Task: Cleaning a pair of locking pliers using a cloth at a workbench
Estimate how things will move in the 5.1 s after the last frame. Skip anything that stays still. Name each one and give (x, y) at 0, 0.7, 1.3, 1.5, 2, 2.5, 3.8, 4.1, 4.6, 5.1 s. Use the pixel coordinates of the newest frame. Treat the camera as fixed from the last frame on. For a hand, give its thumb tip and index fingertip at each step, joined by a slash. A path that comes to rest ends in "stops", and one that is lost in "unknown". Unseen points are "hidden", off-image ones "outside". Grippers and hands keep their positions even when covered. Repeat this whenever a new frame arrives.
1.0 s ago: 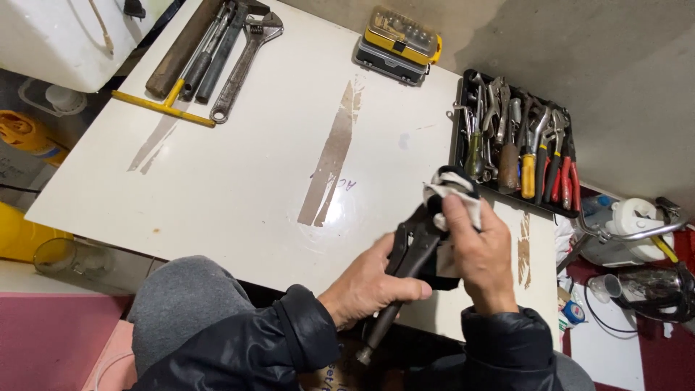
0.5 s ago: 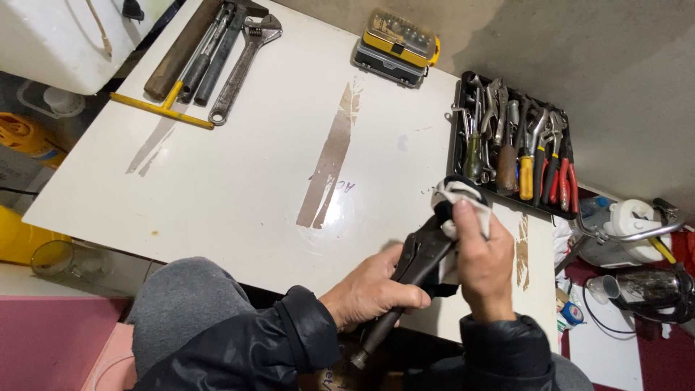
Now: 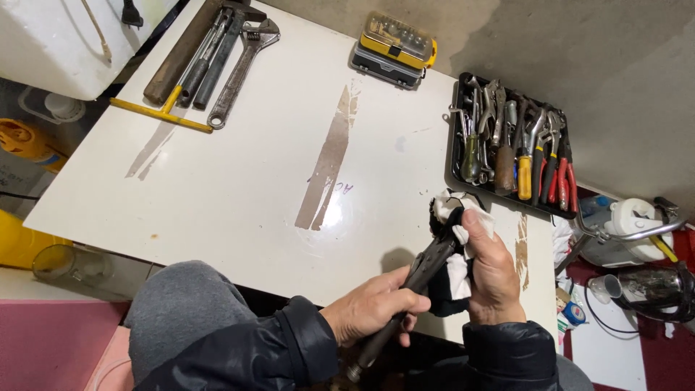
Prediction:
dark metal locking pliers: (417, 281) (398, 284) (392, 277) (389, 248) (380, 234) (381, 231) (379, 237) (356, 190) (264, 123) (233, 80)
black and white cloth: (453, 241) (431, 230) (418, 236) (393, 282) (386, 267) (390, 269) (422, 273) (392, 278) (395, 275) (405, 256)
left hand: (427, 302)/(416, 299) (396, 233)/(425, 283) (381, 221)/(423, 285) (369, 210)/(391, 276) (352, 203)/(391, 261) (373, 217)/(389, 253) (372, 201)/(398, 224) (381, 195)/(375, 202) (274, 145)/(260, 126) (240, 105)/(218, 79)
right hand: (468, 211)/(447, 208) (430, 238)/(431, 219) (410, 248)/(418, 234) (383, 298)/(389, 277) (382, 282)/(388, 268) (391, 286)/(389, 256) (419, 290)/(432, 260) (398, 322)/(398, 270) (391, 304)/(401, 262) (384, 274)/(403, 245)

